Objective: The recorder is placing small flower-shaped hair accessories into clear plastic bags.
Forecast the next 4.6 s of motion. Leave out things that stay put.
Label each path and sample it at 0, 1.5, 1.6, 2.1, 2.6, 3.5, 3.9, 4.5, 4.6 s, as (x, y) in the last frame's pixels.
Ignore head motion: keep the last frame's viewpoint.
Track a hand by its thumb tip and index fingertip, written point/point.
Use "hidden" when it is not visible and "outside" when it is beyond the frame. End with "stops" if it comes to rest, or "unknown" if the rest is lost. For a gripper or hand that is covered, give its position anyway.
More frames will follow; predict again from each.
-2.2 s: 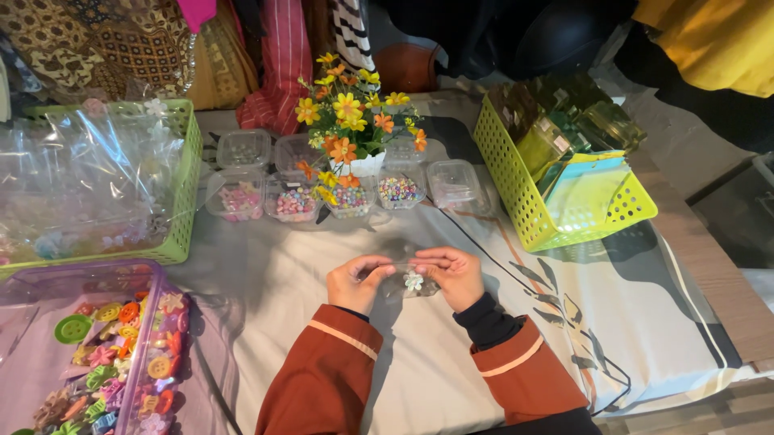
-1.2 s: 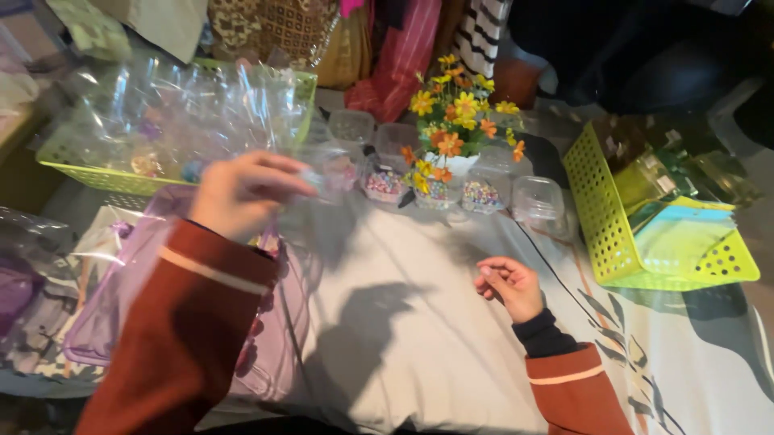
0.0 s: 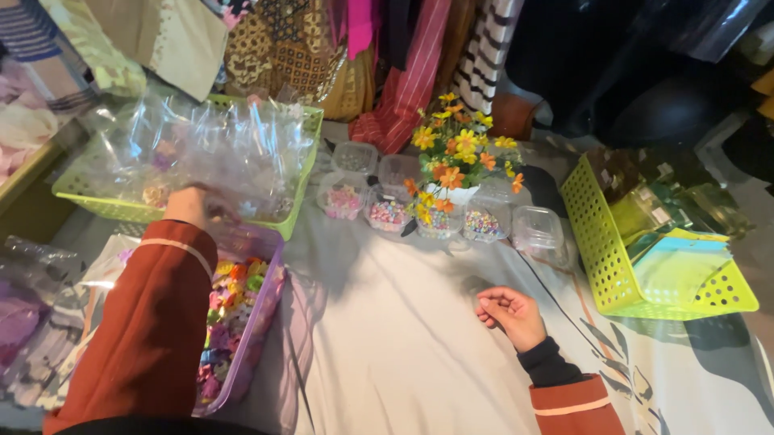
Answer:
clear bag with pale blue flower clip: (232, 205) (249, 205) stops
white flower hair clip: hidden hidden hidden hidden (233, 256) (486, 299) (481, 295) (475, 290) (485, 303)
small clear plastic bag: hidden hidden hidden hidden hidden hidden hidden (636, 270) (574, 283)
left hand: (223, 218)/(233, 207) (234, 329)/(241, 301) (234, 325)/(242, 296) (232, 312)/(256, 288) (222, 291)/(226, 271) (461, 304)/(465, 299) (465, 302)/(468, 299) (462, 295)/(466, 292) (460, 289)/(464, 284)
right hand: (486, 303)/(480, 298) (487, 301)/(481, 295) (486, 301)/(481, 296) (486, 303)/(480, 298) (482, 307)/(477, 302) (569, 286)/(570, 278) (662, 260)/(672, 244) (630, 249)/(631, 244) (564, 263)/(566, 257)

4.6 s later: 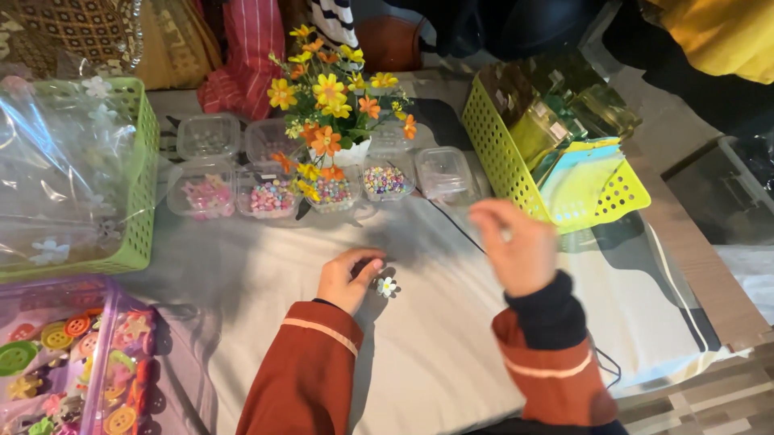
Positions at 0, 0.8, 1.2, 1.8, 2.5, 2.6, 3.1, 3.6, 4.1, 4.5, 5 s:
white flower hair clip: (387, 286) (387, 286) (412, 302) (417, 285) (414, 270) (413, 278) (416, 269) (419, 259) (412, 265) (406, 272) (416, 278)
small clear plastic bag: (490, 236) (362, 283) (357, 281) (353, 270) (382, 272) (399, 291) (388, 317) (397, 309) (392, 307) stops
left hand: (380, 264)/(382, 257) (360, 276)/(360, 244) (345, 253)/(352, 247) (327, 244)/(336, 246) (362, 267)/(363, 245) (344, 256)/(343, 233) (357, 269)/(361, 245) (390, 282)/(378, 245) (390, 284)/(380, 243) (387, 281)/(375, 242) (384, 273)/(371, 240)
right hand: (477, 216)/(478, 209) (394, 259)/(394, 254) (393, 323)/(384, 304) (395, 295)/(391, 275) (402, 258)/(388, 248) (401, 261)/(390, 255) (397, 314)/(373, 299) (416, 257)/(405, 243) (403, 267)/(401, 257) (402, 276)/(402, 266) (398, 289)/(394, 274)

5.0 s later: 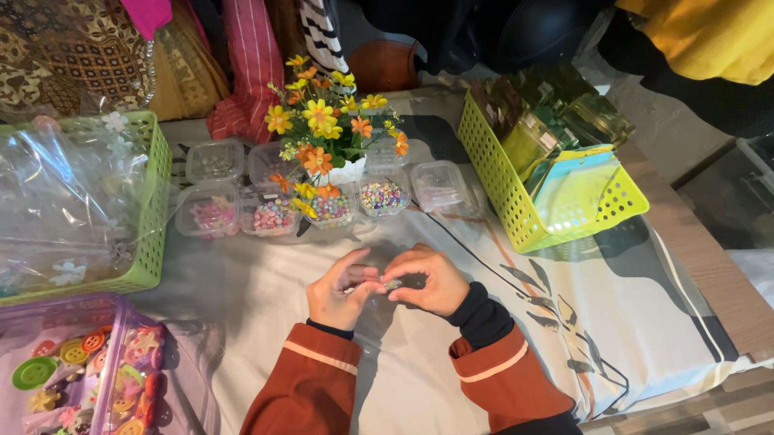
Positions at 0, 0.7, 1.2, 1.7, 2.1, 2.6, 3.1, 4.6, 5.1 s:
small clear plastic bag: (385, 314) (384, 316) (385, 326) (383, 325) (379, 325) (387, 321) (382, 316) (392, 315) (392, 330)
left hand: (380, 282)/(366, 250) (380, 282)/(389, 278) (389, 292)/(392, 275) (383, 286)/(388, 274) (372, 278)/(378, 270) (381, 282)/(385, 273) (370, 273)/(375, 274) (390, 286)/(376, 248) (383, 290)/(378, 286)
right hand: (391, 297)/(387, 282) (396, 283)/(391, 259) (398, 282)/(391, 274) (391, 284)/(388, 273) (386, 306)/(378, 281) (394, 279)/(387, 270) (394, 275)/(389, 268) (395, 287)/(392, 280) (390, 303)/(386, 288)

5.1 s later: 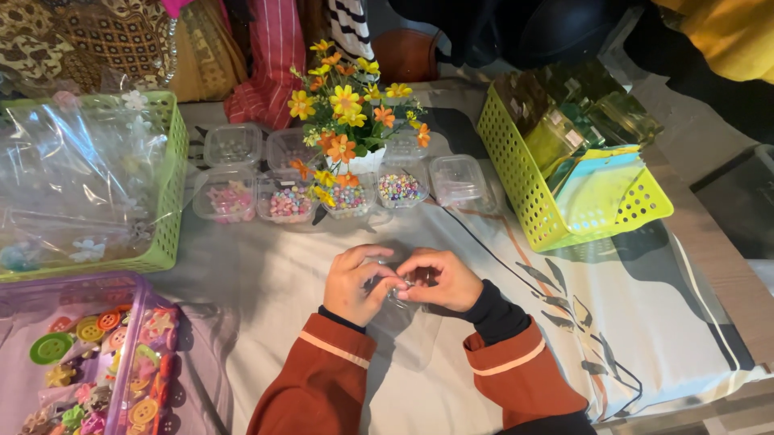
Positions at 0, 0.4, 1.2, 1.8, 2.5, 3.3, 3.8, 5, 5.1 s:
white flower hair clip: (400, 291) (406, 314) (397, 262) (395, 280) (396, 282) (373, 274) (384, 275) (397, 288) (395, 287)
small clear plastic bag: (405, 324) (398, 327) (402, 265) (401, 281) (406, 275) (383, 271) (395, 251) (398, 277) (398, 282)
left hand: (398, 283)/(393, 279) (397, 280)/(395, 277) (367, 252)/(357, 235) (394, 282)/(393, 253) (403, 295)/(406, 281) (393, 275)/(389, 257) (381, 263)/(383, 254) (389, 272)/(386, 257) (389, 273)/(388, 261)
right hand: (404, 297)/(400, 281) (407, 312)/(404, 308) (418, 278)/(412, 277) (424, 286)/(432, 291) (417, 278)/(403, 278) (399, 293)/(387, 276) (410, 256)/(429, 221) (401, 269)/(406, 244) (400, 269)/(406, 243)

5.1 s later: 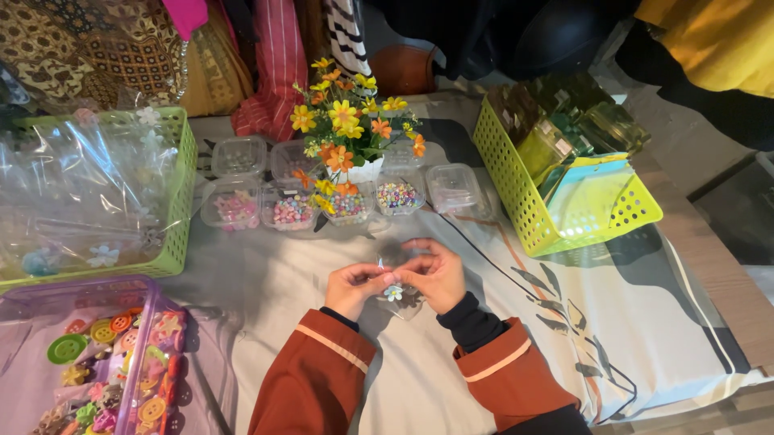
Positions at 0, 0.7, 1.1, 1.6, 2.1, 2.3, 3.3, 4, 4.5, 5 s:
white flower hair clip: (393, 292) (387, 290) (391, 293) (400, 286) (272, 280) (143, 245) (138, 243) (131, 254) stops
small clear plastic bag: (397, 288) (390, 279) (392, 279) (390, 282) (271, 272) (137, 238) (140, 235) (130, 248) stops
left hand: (387, 279)/(387, 268) (372, 262)/(348, 259) (382, 274)/(376, 251) (374, 270)/(357, 261) (262, 281)/(274, 244) (132, 249)/(147, 217) (113, 249)/(133, 228) (67, 344)/(81, 316) (145, 417)/(163, 323) (136, 381)/(136, 370)
right hand: (397, 275)/(403, 249) (402, 266)/(419, 247) (397, 277)/(392, 253) (406, 264)/(408, 259) (400, 271)/(392, 261) (398, 274)/(391, 267) (395, 280)/(390, 273) (397, 277)/(392, 272) (403, 274)/(397, 267) (403, 271)/(397, 266)

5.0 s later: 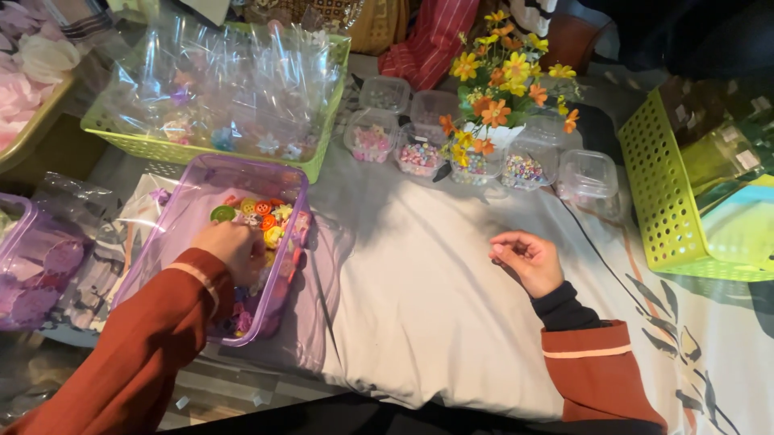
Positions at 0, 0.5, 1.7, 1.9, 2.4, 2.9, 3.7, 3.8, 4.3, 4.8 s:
pale lavender flower hair clip: hidden hidden (260, 205) (372, 218) (509, 252) stops
small clear plastic bag: hidden hidden hidden hidden hidden hidden (716, 227) (722, 227) (523, 236) (506, 242)
left hand: (255, 264)/(255, 256) (254, 251)/(266, 246) (246, 206)/(250, 184) (326, 232)/(325, 212) (481, 237)/(488, 234) (475, 232)/(481, 228) (483, 237)/(488, 232) (483, 236)/(489, 231) (484, 233)/(490, 233) (471, 230)/(471, 215)
right hand: (500, 248)/(494, 242) (497, 251)/(492, 244) (497, 249)/(491, 244) (501, 246)/(496, 240) (598, 234)/(599, 229) (761, 234)/outside (733, 208)/(733, 205) (748, 206)/(748, 206) (567, 226)/(581, 221) (552, 240)/(571, 214)

